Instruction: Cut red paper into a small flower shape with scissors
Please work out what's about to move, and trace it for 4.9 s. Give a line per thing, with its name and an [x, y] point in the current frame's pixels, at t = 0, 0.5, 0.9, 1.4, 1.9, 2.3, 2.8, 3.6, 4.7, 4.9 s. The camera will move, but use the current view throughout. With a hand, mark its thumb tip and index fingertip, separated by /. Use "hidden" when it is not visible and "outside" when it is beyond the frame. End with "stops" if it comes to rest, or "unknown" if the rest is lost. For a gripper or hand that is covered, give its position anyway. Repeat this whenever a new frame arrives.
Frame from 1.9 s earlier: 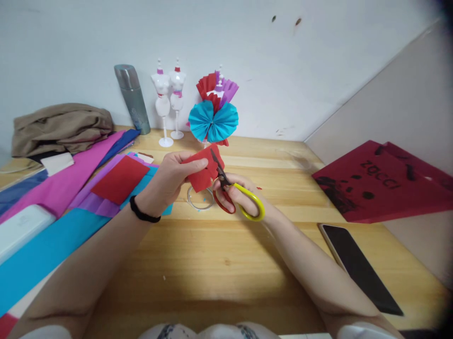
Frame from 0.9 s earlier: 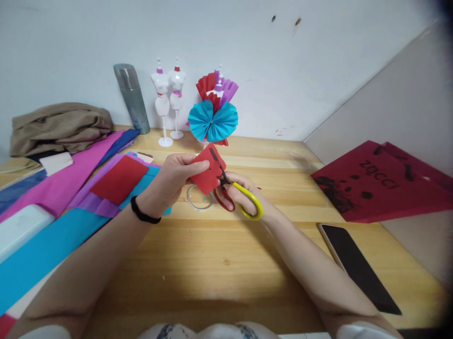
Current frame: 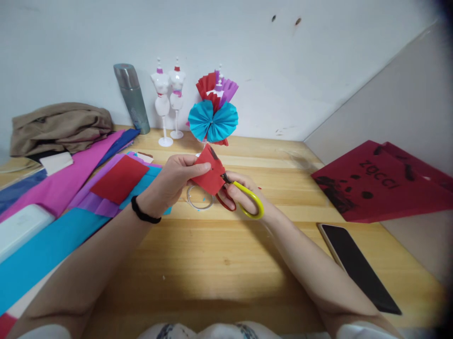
left hand: [220, 167]/[216, 173] [221, 168]/[215, 173] [220, 166]/[215, 173] [219, 166]/[210, 172] [220, 164]/[212, 172] [218, 164]/[211, 170] [215, 162]/[213, 168] [220, 163]/[213, 170] [215, 164]/[209, 169] [212, 162]/[207, 167]
right hand: [226, 187]/[224, 195] [227, 187]/[224, 195] [227, 185]/[221, 193] [226, 185]/[216, 189] stops

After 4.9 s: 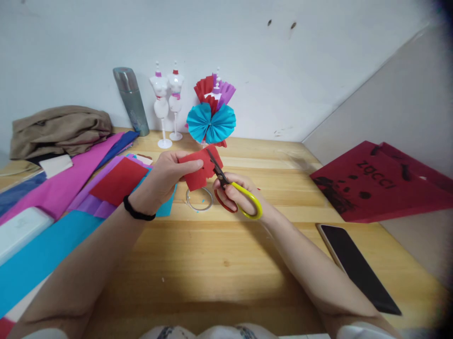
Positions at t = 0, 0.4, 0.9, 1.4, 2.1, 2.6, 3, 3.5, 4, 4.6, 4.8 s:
small folded red paper: [200, 167] [198, 166] [200, 167] [201, 167] [198, 165] [195, 163] [193, 162] [192, 162] [191, 161] stops
left hand: [210, 164]/[205, 169] [209, 161]/[204, 166] [213, 164]/[206, 169] [214, 166]/[206, 169] [211, 164]/[205, 168] [210, 161]/[202, 167] [206, 158]/[201, 162] [206, 157]/[199, 163] [206, 157]/[198, 164] [207, 158]/[194, 167] [206, 159]/[198, 163]

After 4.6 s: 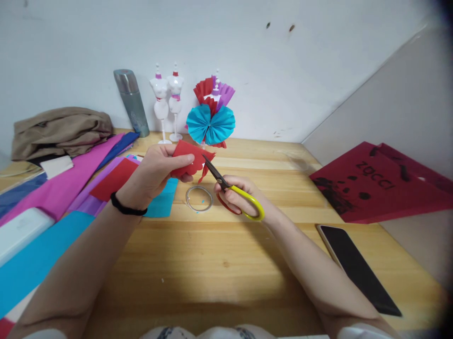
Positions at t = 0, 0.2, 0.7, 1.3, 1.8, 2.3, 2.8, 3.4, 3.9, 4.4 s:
left hand: [206, 159]/[194, 168] [205, 160]/[198, 164] [201, 162]/[192, 166] [194, 160]/[190, 166] [191, 163]/[188, 165] [199, 155]/[192, 163] [200, 152]/[197, 156] [179, 121]/[193, 144] [199, 153]/[193, 156] [203, 155]/[195, 159]
right hand: [223, 192]/[217, 194] [222, 192]/[216, 194] [220, 195]/[217, 196] [213, 205]/[216, 201] [213, 205]/[216, 201] [213, 204]/[216, 200] [212, 197]/[213, 197] [214, 191]/[213, 195] stops

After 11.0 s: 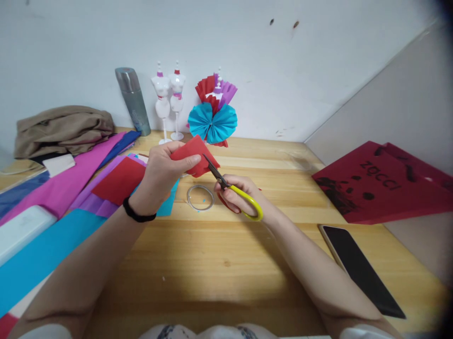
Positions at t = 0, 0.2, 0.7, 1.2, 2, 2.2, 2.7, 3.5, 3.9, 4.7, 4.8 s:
left hand: [204, 157]/[194, 161] [204, 158]/[195, 161] [204, 158]/[195, 161] [206, 159]/[200, 159] [209, 162]/[206, 159] [210, 162]/[206, 159] [210, 163]/[207, 159] [210, 157]/[206, 165] [211, 157]/[206, 167] [212, 161]/[212, 168] [211, 160]/[212, 167]

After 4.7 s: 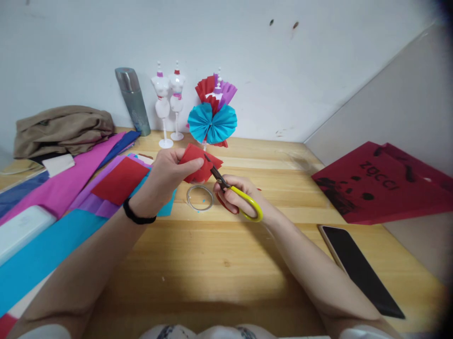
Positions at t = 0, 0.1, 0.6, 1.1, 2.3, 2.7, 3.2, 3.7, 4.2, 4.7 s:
left hand: [212, 161]/[212, 169] [211, 161]/[212, 168] [210, 161]/[211, 168] [210, 160]/[208, 169] [211, 160]/[210, 165] [212, 163]/[207, 173] [213, 163]/[208, 169] [220, 165]/[208, 171] [216, 166]/[212, 168] [216, 166]/[210, 169]
right hand: [222, 192]/[217, 194] [222, 192]/[216, 194] [221, 190]/[216, 193] [221, 190]/[217, 193] [223, 191]/[217, 193] [218, 195]/[217, 195] [216, 194]/[218, 194] [213, 194]/[217, 193] [222, 191]/[215, 195] [224, 190]/[215, 194]

